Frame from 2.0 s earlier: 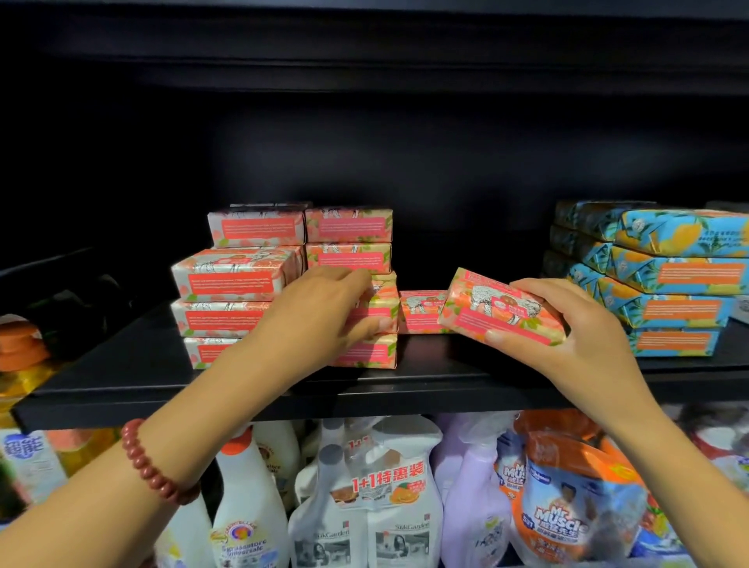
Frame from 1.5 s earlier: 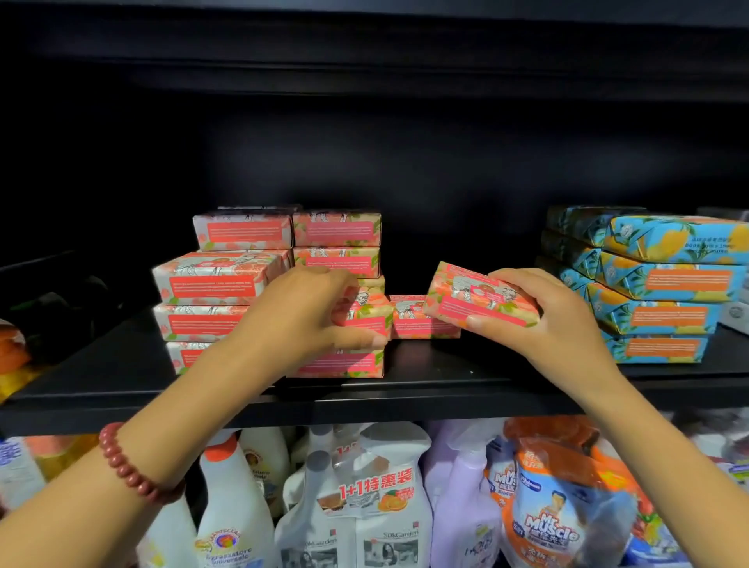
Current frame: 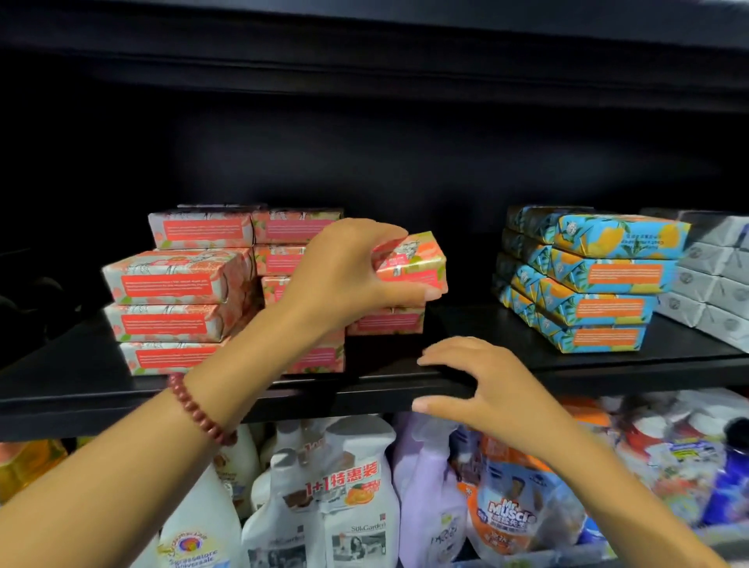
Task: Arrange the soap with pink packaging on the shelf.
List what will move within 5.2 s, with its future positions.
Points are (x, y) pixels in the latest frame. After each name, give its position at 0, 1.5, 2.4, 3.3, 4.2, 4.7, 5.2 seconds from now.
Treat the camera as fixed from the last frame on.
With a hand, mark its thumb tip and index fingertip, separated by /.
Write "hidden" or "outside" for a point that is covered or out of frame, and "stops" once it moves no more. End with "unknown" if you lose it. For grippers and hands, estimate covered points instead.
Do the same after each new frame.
pink wrapped soap bar: (406, 265) (400, 258) (383, 259) stops
pink wrapped soap bar: (316, 355) (316, 355) (297, 342) (457, 340) (400, 222) (388, 228) (386, 227)
pink wrapped soap bar: (295, 225) (295, 225) (295, 225) (314, 226) (350, 350) stops
left hand: (443, 287)/(404, 257) (395, 264)/(391, 238) (276, 401)/(248, 390) (315, 260)/(317, 206) (324, 387)/(341, 333) (325, 393)/(338, 336) (329, 391)/(340, 333)
right hand: (411, 401)/(410, 358) (418, 401)/(411, 353) (277, 369)/(294, 308) (435, 368)/(447, 317) (383, 237)/(402, 193) (376, 233)/(393, 195) (403, 232)/(415, 219)

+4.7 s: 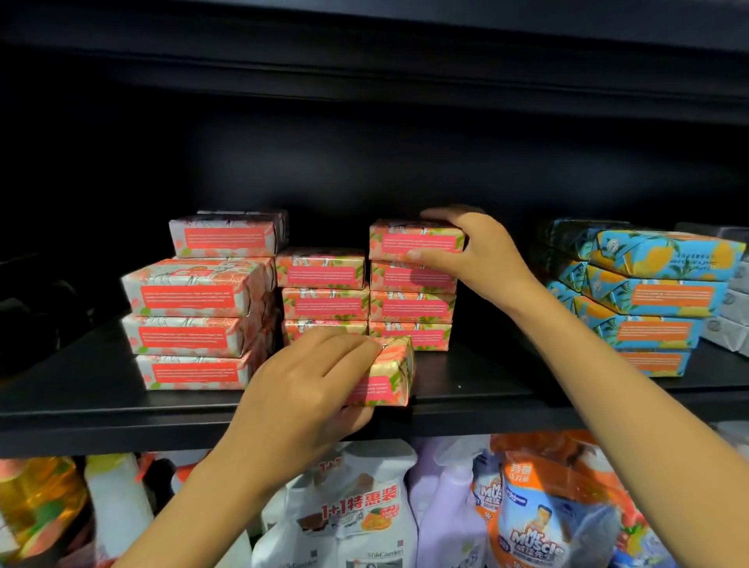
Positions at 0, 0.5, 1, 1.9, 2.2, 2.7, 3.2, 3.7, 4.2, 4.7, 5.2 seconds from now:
pink wrapped soap bar: (377, 371) (377, 369) (413, 357) (430, 352) (425, 349) (418, 355) stops
pink wrapped soap bar: (321, 268) (321, 268) (321, 268) (321, 268) (321, 268) (321, 268) (308, 275) (436, 306) (498, 326) (449, 308) (413, 322)
pink wrapped soap bar: (325, 303) (325, 303) (325, 303) (325, 303) (325, 303) (325, 303) (325, 303) (325, 303) (345, 303) (333, 329) (314, 342)
left hand: (348, 414)/(364, 355) (352, 412)/(366, 351) (388, 396)/(401, 345) (412, 379)/(411, 352) (414, 372)/(411, 339) (337, 429)/(322, 404) (334, 427)/(318, 402) (351, 345)/(342, 302) (351, 325)/(345, 289) (340, 357)/(331, 307) (323, 368)/(308, 316)
right hand: (404, 246)/(420, 205) (430, 245)/(442, 231) (473, 308)/(481, 276) (473, 424)/(470, 370) (474, 427)/(471, 374) (330, 300)/(335, 251) (331, 289)/(316, 254) (449, 333)/(444, 283) (490, 348)/(503, 303) (456, 334)/(454, 288) (423, 344)/(424, 304)

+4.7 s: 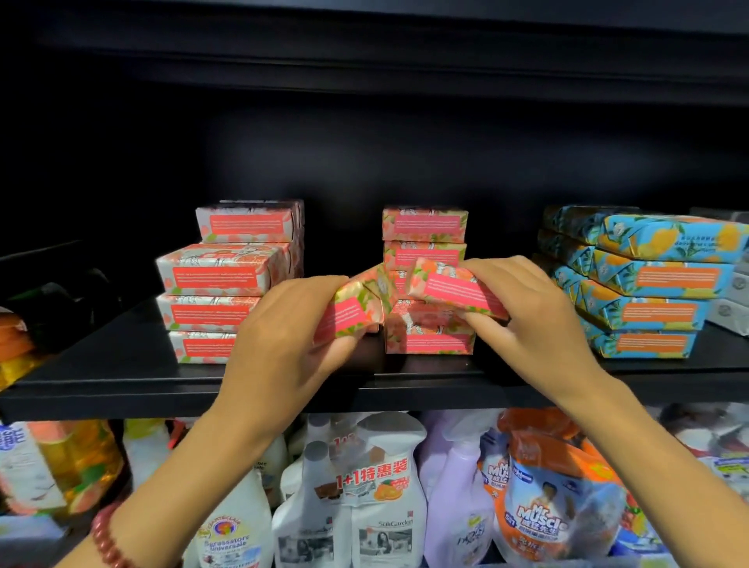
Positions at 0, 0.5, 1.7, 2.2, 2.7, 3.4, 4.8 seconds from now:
pink wrapped soap bar: (456, 288) (422, 302) (437, 308) stops
pink wrapped soap bar: (348, 308) (330, 319) (448, 271) (437, 272) stops
pink wrapped soap bar: (342, 317) (342, 317) (342, 317) (342, 317) (364, 317) (354, 342) (450, 235)
left hand: (354, 334)/(345, 287) (339, 341)/(324, 294) (460, 288)/(462, 242) (416, 268)/(403, 230) (375, 332)/(371, 309) (382, 364)/(348, 312) (468, 230)/(444, 214)
right hand: (464, 314)/(462, 270) (432, 325)/(433, 287) (465, 402)/(475, 361) stops

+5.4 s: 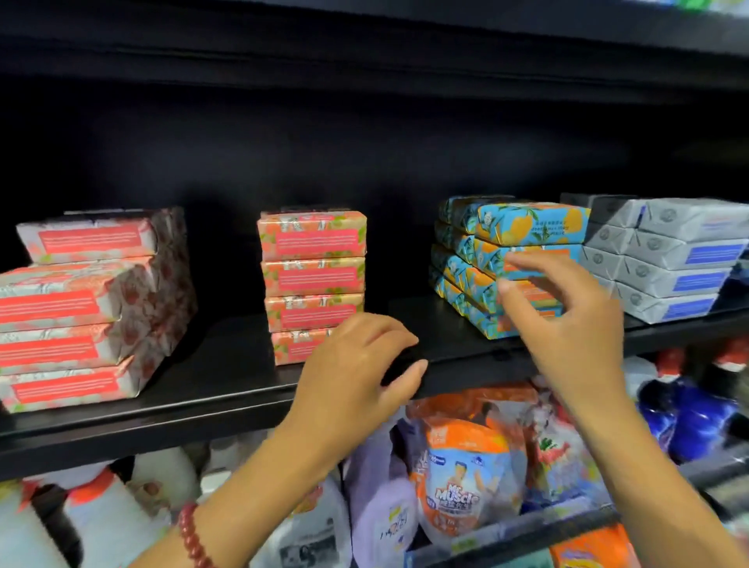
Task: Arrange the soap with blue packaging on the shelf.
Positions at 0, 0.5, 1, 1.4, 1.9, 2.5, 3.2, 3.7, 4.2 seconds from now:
blue lemon-print soap bar: (530, 223) (533, 226) (515, 258) (506, 274) (508, 292) (507, 299) (459, 333) (445, 329) (420, 306)
left hand: (418, 360)/(407, 342) (489, 363)/(448, 358) (471, 247)/(467, 287) (489, 273)/(453, 272) (501, 288)/(467, 260) (506, 323)/(484, 263) (482, 360)/(442, 304) (436, 350)/(430, 324) (402, 311)/(409, 292)
right hand: (497, 280)/(497, 260) (523, 261)/(527, 207) (550, 260)/(538, 227) (528, 299)/(542, 208) (522, 297)/(513, 270) (515, 316)/(502, 245) (499, 363)/(503, 319) (486, 379)/(492, 358) (483, 382)/(497, 363)

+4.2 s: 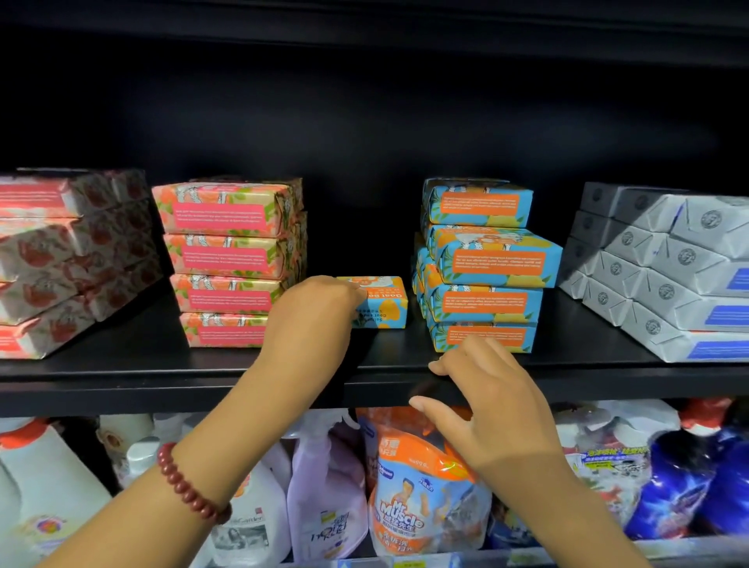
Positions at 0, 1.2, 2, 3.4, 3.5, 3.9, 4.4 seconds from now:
blue lemon-print soap bar: (371, 301) hidden (390, 314) stops
blue lemon-print soap bar: (495, 256) (441, 291) (420, 299) (369, 298) (374, 293) (381, 278) (381, 273)
left hand: (346, 304)/(362, 283) (441, 296)/(442, 300) (420, 350)/(399, 268) (382, 317)/(329, 264) (379, 309)/(335, 256) (384, 290)/(346, 245) (358, 294)/(356, 269)
right hand: (412, 400)/(435, 380) (458, 308)/(468, 285) (439, 318)/(444, 284) (408, 405)/(415, 365) (414, 413)/(417, 372) (418, 429)/(429, 395) (397, 390)/(398, 355)

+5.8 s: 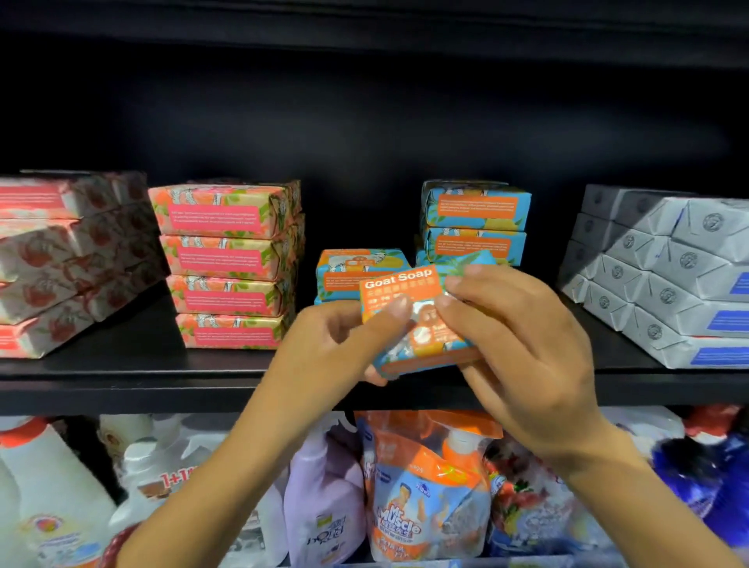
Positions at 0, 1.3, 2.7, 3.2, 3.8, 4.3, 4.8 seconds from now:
blue lemon-print soap bar: (426, 314) (389, 307) (385, 241) (380, 243) (364, 241) stops
blue lemon-print soap bar: (486, 332) (486, 332) (486, 332) (486, 332) (486, 332) (474, 333) (457, 311)
left hand: (413, 309)/(421, 333) (388, 340)/(372, 258) (387, 260)/(344, 208) (352, 259)/(344, 234) (384, 342)/(376, 336) (388, 349)/(378, 359) (432, 306)/(429, 303)
right hand: (461, 308)/(448, 287) (402, 331)/(420, 234) (428, 392)/(432, 370) (424, 409)/(433, 374) (466, 352)/(468, 327) (462, 353)/(468, 287) (429, 348)/(464, 262)

